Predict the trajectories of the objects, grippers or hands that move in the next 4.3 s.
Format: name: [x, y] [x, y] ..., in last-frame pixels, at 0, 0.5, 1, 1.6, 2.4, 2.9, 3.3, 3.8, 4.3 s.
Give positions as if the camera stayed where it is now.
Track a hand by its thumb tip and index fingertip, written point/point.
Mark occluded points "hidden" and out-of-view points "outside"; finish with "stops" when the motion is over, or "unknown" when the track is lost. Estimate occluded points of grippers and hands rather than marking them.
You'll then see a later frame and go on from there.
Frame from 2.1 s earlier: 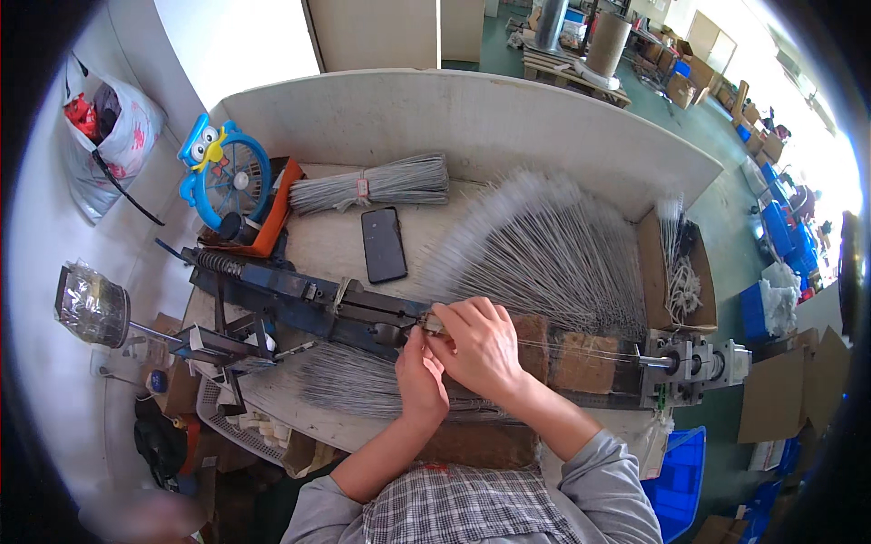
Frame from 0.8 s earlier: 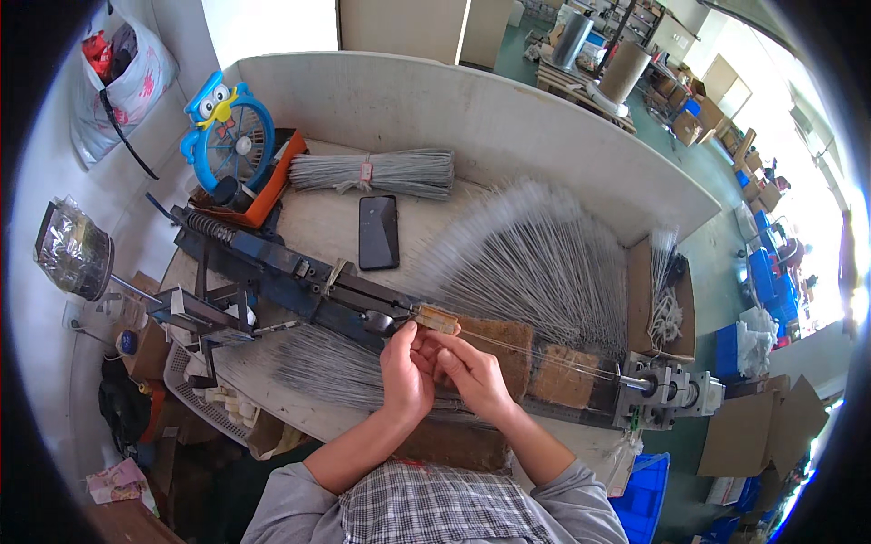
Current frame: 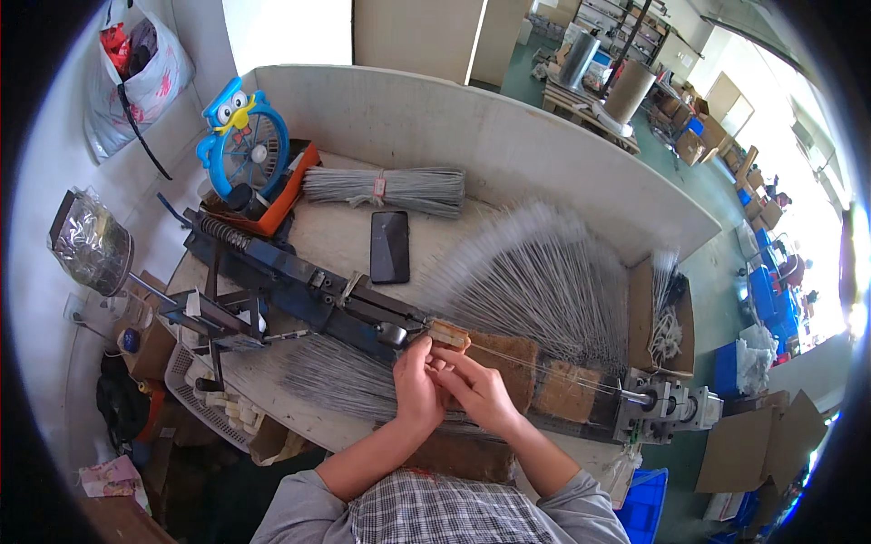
blue clamp lever: hidden hidden hidden hidden [437, 360] [437, 360] [437, 360] [452, 375] [389, 347]
black trimmer crank handle: [210, 385] [210, 385] [210, 385] [210, 385] [210, 385] [177, 369] [210, 382] stops
wire brush stem: hidden hidden hidden hidden hidden hidden [454, 408] [464, 413] [497, 411]
left hand: [419, 337]/[441, 336] [440, 336]/[444, 328] [422, 336]/[444, 333] [434, 336]/[443, 330] [418, 369]/[418, 348] [172, 351]/[186, 364] [239, 365]/[250, 364] [444, 367]/[443, 368] [493, 378]/[490, 376]
right hand: [444, 369]/[438, 346] [453, 362]/[461, 329] [448, 371]/[446, 343] [460, 361]/[461, 332] [446, 422]/[445, 412] [508, 432]/[507, 428] [526, 426]/[527, 421] [523, 425]/[525, 418] [524, 418]/[524, 410]

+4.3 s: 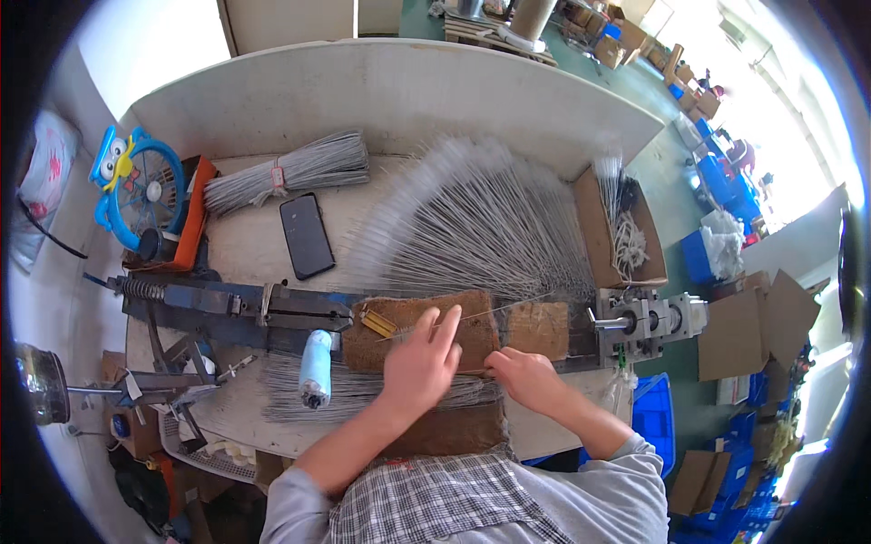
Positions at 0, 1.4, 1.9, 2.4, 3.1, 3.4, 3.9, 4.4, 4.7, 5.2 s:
small wooden bristle holder: [378, 324] [378, 324] [378, 324] [378, 324] [372, 325] [392, 350] [399, 366] [443, 320] [457, 333] [376, 313]
blue clamp lever: [317, 367] [317, 367] [317, 367] [368, 373] [348, 356] [348, 363] [348, 363] [348, 363] [348, 363] hidden
wire brush stem: [470, 374] [487, 337] [482, 339] [482, 332] [493, 334] stops
white bristle tuft: hidden hidden hidden hidden hidden hidden [237, 371] [404, 322] [418, 316] [374, 325]
left hand: [449, 347]/[446, 345] [527, 327]/[524, 334] [469, 342]/[472, 349] [371, 355]/[369, 371] [374, 363]/[360, 357] [254, 371]/[262, 371] [236, 373]/[244, 374] [402, 336]/[409, 333] [413, 326]/[419, 321] [371, 324]/[381, 332]
right hand: [498, 375]/[496, 367] [592, 326]/[591, 312] [499, 338]/[493, 326] [364, 321]/[363, 312] [385, 343]/[382, 324] [402, 352]/[399, 340] [419, 363]/[407, 348] [461, 322]/[455, 307] [472, 334]/[462, 319] [398, 315]/[395, 304]

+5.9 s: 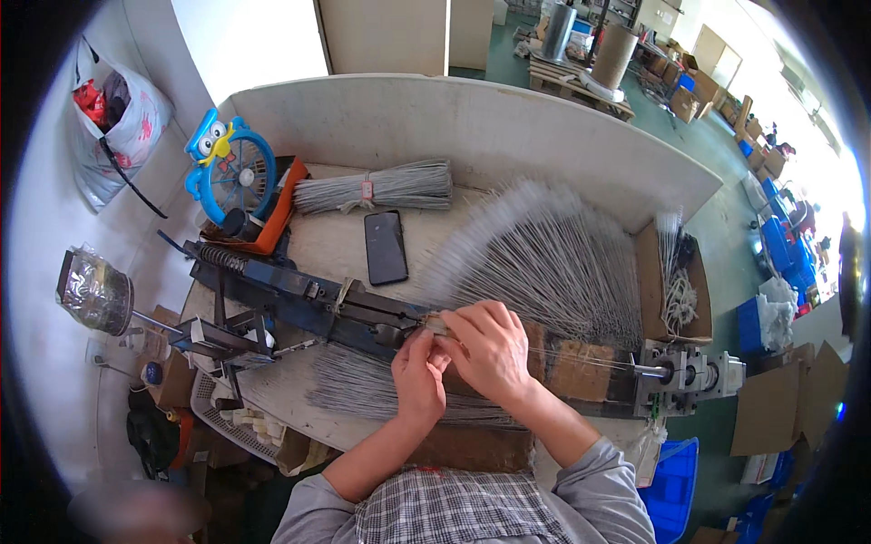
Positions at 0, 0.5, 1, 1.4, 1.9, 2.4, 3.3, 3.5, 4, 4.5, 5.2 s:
small wooden bristle holder: [435, 324] [445, 326] [445, 326] [445, 326] [443, 324] [447, 327] [455, 335] [445, 339] [436, 343] stops
black trimmer crank handle: [229, 404] [229, 404] [229, 404] [229, 404] [229, 404] [229, 404] [229, 404] [229, 404] [207, 406] [227, 406] [227, 406]
wire brush stem: [551, 352] [551, 352] [551, 352] [551, 352] [551, 352] [551, 352] [565, 362] [524, 345] [534, 349] [534, 349] hidden
wire brush stem: hidden hidden hidden hidden hidden hidden hidden hidden hidden [506, 398] [496, 357]
left hand: [424, 328]/[432, 337] [437, 335]/[438, 325] [438, 335]/[444, 326] [439, 337]/[444, 324] [420, 334]/[440, 328] [424, 337]/[438, 339] [416, 335]/[446, 328] [428, 351]/[437, 337] [213, 382]/[227, 388] [300, 383]/[309, 379] [364, 361]/[397, 373]
right hand: [448, 339]/[449, 314] [472, 352]/[465, 334] [458, 362]/[458, 331] [461, 363]/[462, 327] [449, 354]/[449, 320] [447, 363]/[440, 337] [504, 358]/[502, 347] [516, 372]/[516, 362] [534, 409]/[535, 402] [571, 402]/[568, 394] [563, 330]/[556, 320]

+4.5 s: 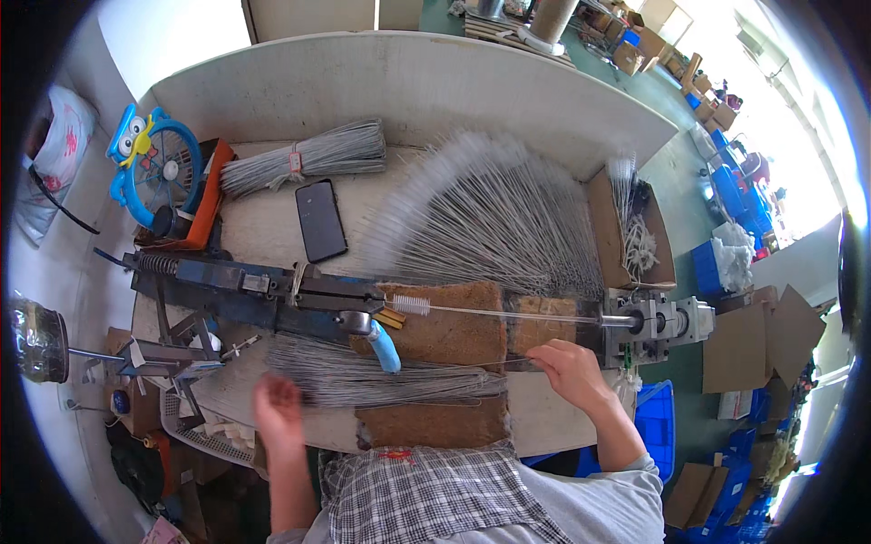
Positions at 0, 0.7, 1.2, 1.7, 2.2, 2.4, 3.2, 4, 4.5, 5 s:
small wooden bristle holder: [391, 320] [391, 320] [391, 320] [391, 320] [391, 320] [391, 320] [392, 328] [435, 299] [464, 319] [391, 294]
blue clamp lever: [384, 347] [384, 347] [384, 347] [384, 347] [313, 339] [375, 347] [364, 341] [364, 341] [364, 341] hidden
wire brush stem: [470, 364] [453, 324] [536, 307] [509, 332] [497, 316] [491, 314] [524, 319] stops
white bristle tuft: hidden hidden hidden hidden hidden hidden hidden [407, 316] [425, 300] [387, 306]
left hand: [257, 381]/[265, 375] [313, 350]/[350, 358] [502, 323]/[520, 318] [499, 324]/[494, 344] [295, 329]/[334, 341] [377, 334]/[369, 352] [336, 341]/[329, 335] [402, 330]/[411, 332] [425, 309]/[431, 309] [385, 306]/[397, 314]
right hand: [538, 363]/[534, 355] [521, 288]/[511, 279] [591, 305]/[590, 298] [565, 333]/[557, 319] [379, 305]/[378, 294] [379, 304]/[379, 294] [401, 333]/[402, 321] [455, 307]/[453, 290] [476, 319]/[475, 304] [411, 299]/[413, 290]

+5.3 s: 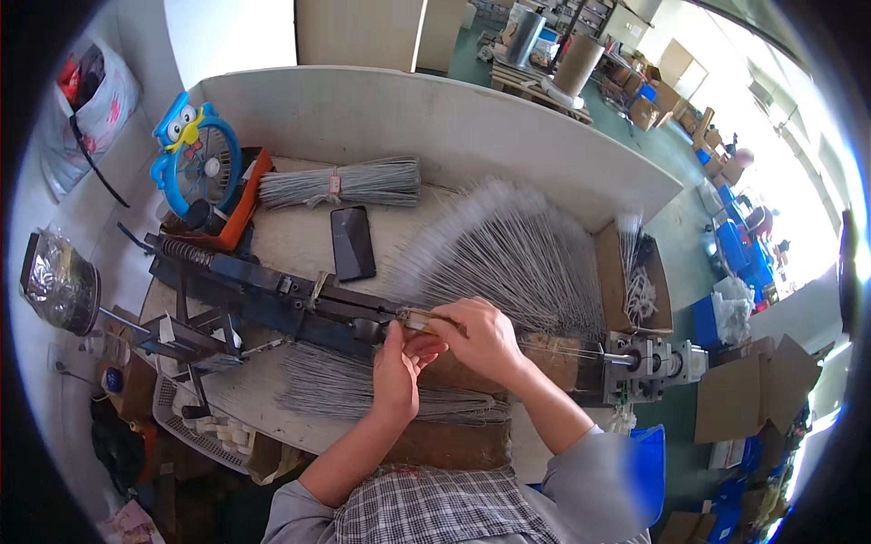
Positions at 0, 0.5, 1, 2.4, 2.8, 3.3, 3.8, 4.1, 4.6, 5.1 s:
black trimmer crank handle: [196, 411] [196, 411] [196, 411] [196, 411] [196, 411] [196, 411] [196, 411] [196, 411] [176, 406] [194, 413]
left hand: [396, 321]/[428, 326] [411, 327]/[418, 323] [417, 327]/[418, 323] [410, 327]/[421, 321] [418, 331]/[422, 322] [377, 325]/[414, 313] [401, 341]/[415, 329] [309, 364]/[314, 354] [176, 388]/[192, 393] [374, 368]/[377, 358]
right hand: [436, 324]/[438, 311] [432, 334]/[431, 313] [448, 337]/[442, 319] [430, 351]/[429, 318] [438, 350]/[434, 322] [452, 351]/[450, 327] [483, 366]/[487, 354] [481, 422]/[484, 415] [512, 408]/[508, 398] [518, 402]/[512, 394]

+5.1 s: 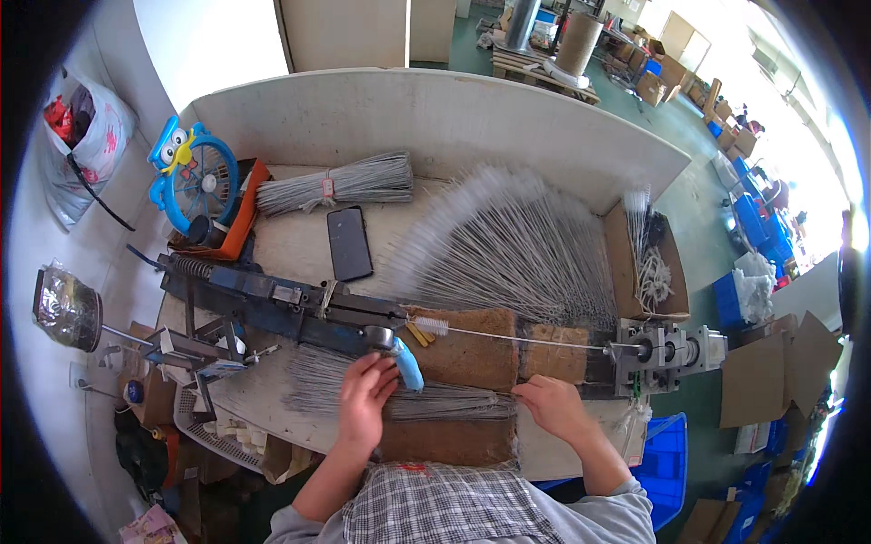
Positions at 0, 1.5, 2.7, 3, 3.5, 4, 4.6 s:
small wooden bristle holder: [421, 332] [421, 332] [421, 332] [421, 332] [427, 349] [430, 362] [476, 329]
blue clamp lever: [407, 364] [318, 348] [397, 360] [391, 361] [382, 360] stops
wire brush stem: [506, 337] [511, 276] hidden hidden hidden hidden hidden
wire brush stem: [456, 394] [517, 327] [537, 340] [511, 334] stops
white bristle tuft: hidden hidden hidden hidden hidden [264, 356] [448, 332]
left hand: [373, 370]/[377, 360] [473, 264]/[474, 262] [409, 360]/[387, 374] [407, 348]/[404, 348] [314, 357]/[313, 357] [265, 361]/[272, 363] [445, 335]/[450, 336]
right hand: [524, 400]/[518, 391] [592, 340]/[591, 336] [406, 322]/[405, 312] [446, 361]/[444, 351] [432, 356]/[437, 347] [441, 366]/[438, 352] [491, 336]/[489, 323]

